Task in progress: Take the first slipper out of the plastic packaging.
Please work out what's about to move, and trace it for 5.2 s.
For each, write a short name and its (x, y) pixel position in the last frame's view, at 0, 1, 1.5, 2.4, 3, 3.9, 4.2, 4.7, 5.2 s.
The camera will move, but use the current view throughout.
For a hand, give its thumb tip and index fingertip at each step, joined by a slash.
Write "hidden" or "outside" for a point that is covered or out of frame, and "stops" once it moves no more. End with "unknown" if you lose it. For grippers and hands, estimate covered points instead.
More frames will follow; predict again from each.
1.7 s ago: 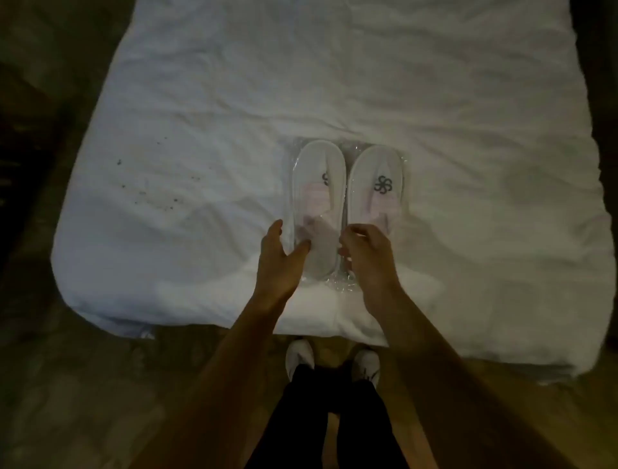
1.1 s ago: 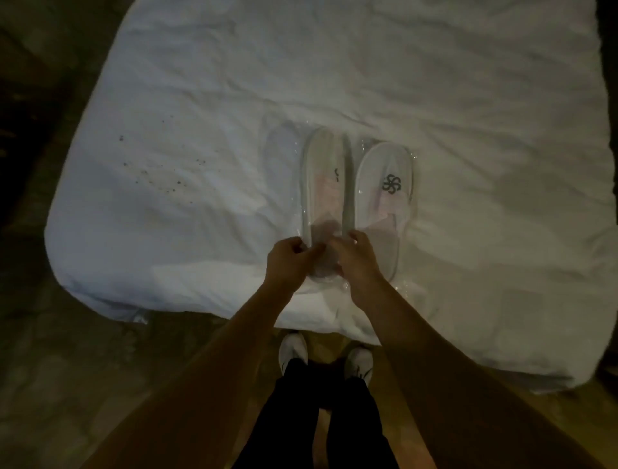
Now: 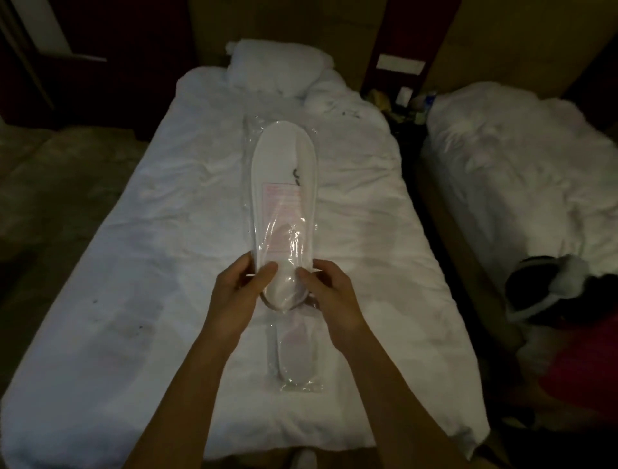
white slipper with logo: hidden hidden (319, 121) (311, 143) (290, 114) (311, 93) (296, 72) (290, 94) (286, 134)
white slipper with logo: (284, 215) (332, 141) hidden hidden hidden hidden hidden hidden hidden
clear plastic slipper bag: (282, 213) (328, 143) (305, 126) (301, 145) (282, 119) (295, 111) (283, 97) (277, 111) (278, 138)
left hand: (273, 266)/(277, 254) (345, 191)/(312, 153) (323, 186)/(327, 190) (301, 202)/(309, 181) (292, 178)/(299, 159) (304, 156)/(302, 132) (291, 137)/(292, 120) (291, 160)/(286, 136) (288, 185)/(274, 177)
right hand: (299, 272)/(299, 265) (347, 207)/(356, 200) (290, 239)/(303, 201) (308, 250)/(310, 243) (292, 242)/(295, 229) (284, 253)/(282, 247) (321, 222)/(305, 218) (299, 214)/(305, 198) (299, 214)/(297, 218)

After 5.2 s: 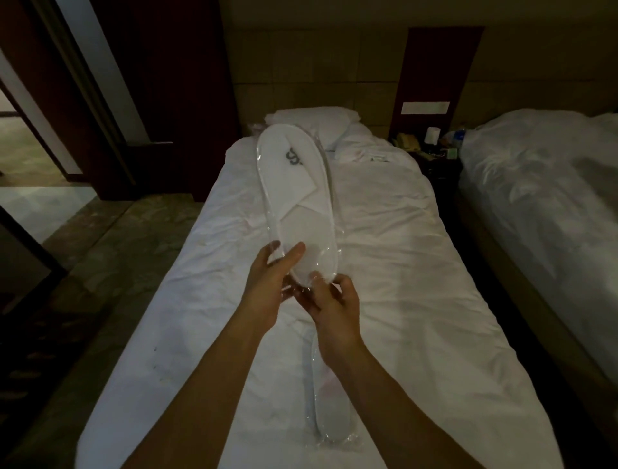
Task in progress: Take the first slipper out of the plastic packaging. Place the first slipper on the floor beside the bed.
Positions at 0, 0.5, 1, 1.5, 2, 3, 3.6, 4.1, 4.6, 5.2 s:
white slipper with logo: (300, 205) (289, 250) (306, 344) (337, 418) (385, 415) (397, 358) (505, 416) (586, 437) outside outside
white slipper with logo: hidden hidden hidden hidden hidden hidden (467, 367) (545, 400) (561, 380) (598, 396)
clear plastic slipper bag: (299, 203) (279, 227) (270, 296) (257, 330) (286, 369) stops
left hand: (303, 248)/(294, 239) (288, 252)/(286, 252) (284, 310)/(278, 311) (274, 356)/(277, 353) (281, 401)/(286, 395) (365, 354)/(389, 366) (487, 428)/(525, 452) (572, 438)/(533, 433) (554, 416)/(531, 391) (601, 458)/(586, 427)
right hand: (314, 273)/(314, 275) (309, 308)/(312, 311) (343, 388)/(349, 395) outside outside (425, 440)/(425, 436) outside (599, 452)/(603, 453) outside outside

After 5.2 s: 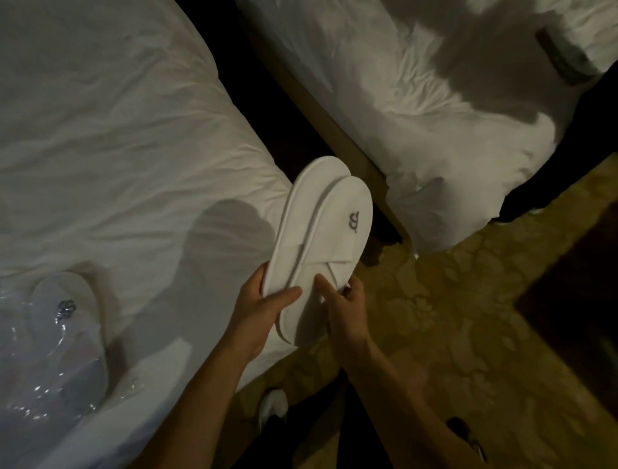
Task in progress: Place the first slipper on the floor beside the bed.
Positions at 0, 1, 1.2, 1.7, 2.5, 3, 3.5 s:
white slipper with logo: (326, 259) (361, 252) (381, 262) (418, 234) (377, 241) (351, 254) (338, 262)
white slipper with logo: (297, 227) (363, 291) (370, 297) (394, 247) (354, 258) (332, 269) (320, 273)
left hand: (301, 290)/(292, 264) (338, 273)/(330, 249) (352, 267)/(344, 245) (395, 247)/(371, 245) (368, 273)/(358, 274) (342, 276)/(327, 275) (325, 281)/(310, 276)
right hand: (319, 277)/(339, 268) (399, 258)/(397, 237) (407, 285)/(405, 267) (428, 266)/(424, 253) (389, 247)/(387, 251) (361, 256)/(360, 257) (346, 263)/(346, 258)

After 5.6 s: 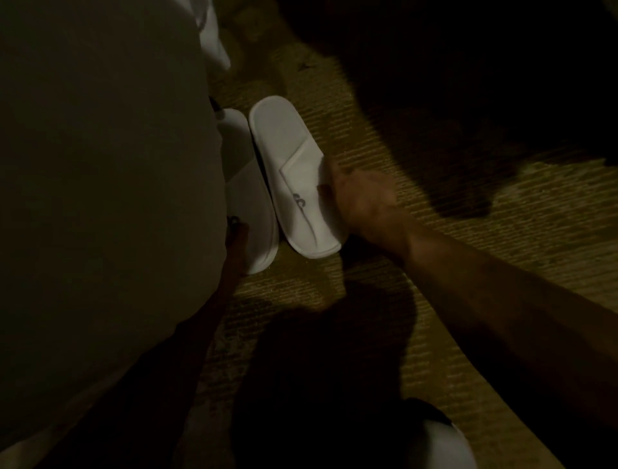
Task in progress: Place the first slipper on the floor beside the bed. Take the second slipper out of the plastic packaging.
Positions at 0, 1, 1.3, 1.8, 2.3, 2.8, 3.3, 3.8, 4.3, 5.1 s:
white slipper with logo: (299, 177) (298, 174) (297, 174) (296, 171) (297, 174) (296, 176) (293, 162) (293, 162) (293, 162) hidden
left hand: (246, 224)/(219, 212) (272, 252)/(263, 219) (268, 252)/(257, 217) (268, 247)/(252, 210) (287, 248)/(262, 213) (315, 258)/(285, 216) (322, 253)/(292, 209) (243, 108)/(233, 97) unknown
right hand: (321, 180)/(329, 150) (303, 256)/(294, 196) (303, 257)/(293, 196) (299, 253)/(291, 193) (295, 239)/(292, 193) (321, 242)/(303, 200) (325, 233)/(308, 191) (298, 20)/(303, 14) unknown

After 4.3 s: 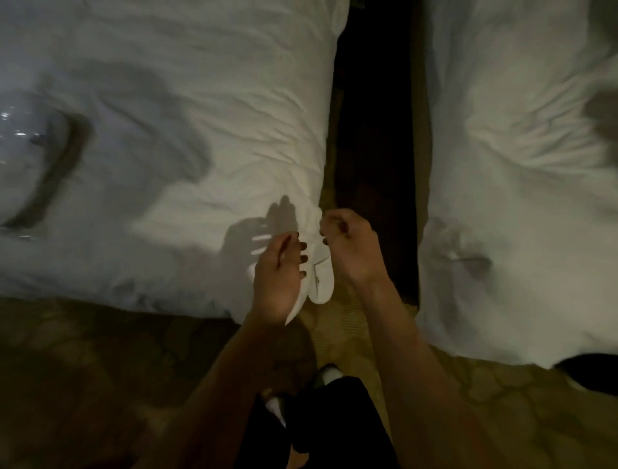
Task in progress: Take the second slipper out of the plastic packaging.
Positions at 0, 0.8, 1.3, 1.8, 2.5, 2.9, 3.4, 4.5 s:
stacked pair of white slippers with flower logo: (24, 160) (24, 160) (24, 160) (24, 160) (24, 160) (32, 164) outside outside
clear plastic slipper bag: (24, 164) (24, 164) (24, 164) (24, 164) (24, 164) (14, 163) outside outside
left hand: (293, 238)/(305, 234) outside outside outside outside outside outside outside
right hand: (326, 217)/(324, 211) outside outside outside outside/(23, 190) outside/(29, 211) outside outside

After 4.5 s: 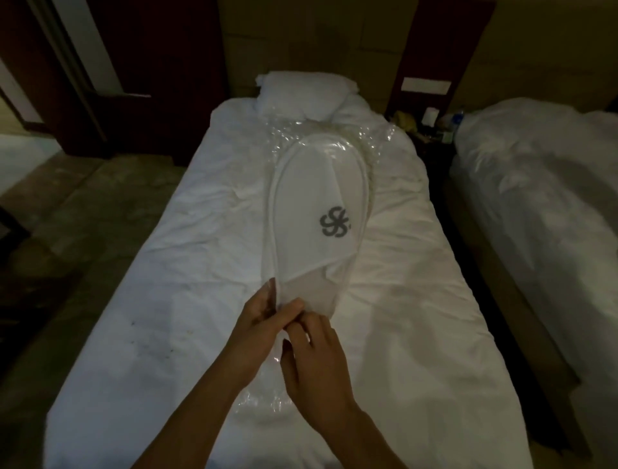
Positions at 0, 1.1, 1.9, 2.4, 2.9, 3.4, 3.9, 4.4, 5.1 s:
stacked pair of white slippers with flower logo: (317, 237) (285, 196) (264, 188) (266, 215) (278, 233) (288, 256) (315, 307) (346, 361) (379, 409)
clear plastic slipper bag: (317, 232) (284, 193) (262, 188) (264, 214) (272, 226) (267, 229) (262, 253) (262, 289) (312, 336)
left hand: (299, 302)/(302, 282) (282, 248)/(278, 234) (270, 222)/(270, 212) (274, 253)/(277, 246) (286, 261)/(291, 261) (288, 242)/(289, 248) (286, 263)/(292, 264) (284, 304)/(288, 299) (312, 369)/(303, 362)
right hand: (286, 347)/(281, 319) (281, 326)/(274, 299) (289, 273)/(281, 273) (282, 274)/(281, 273) (291, 285)/(292, 281) (311, 296)/(311, 300) (349, 346)/(348, 350) (397, 424)/(393, 420) outside

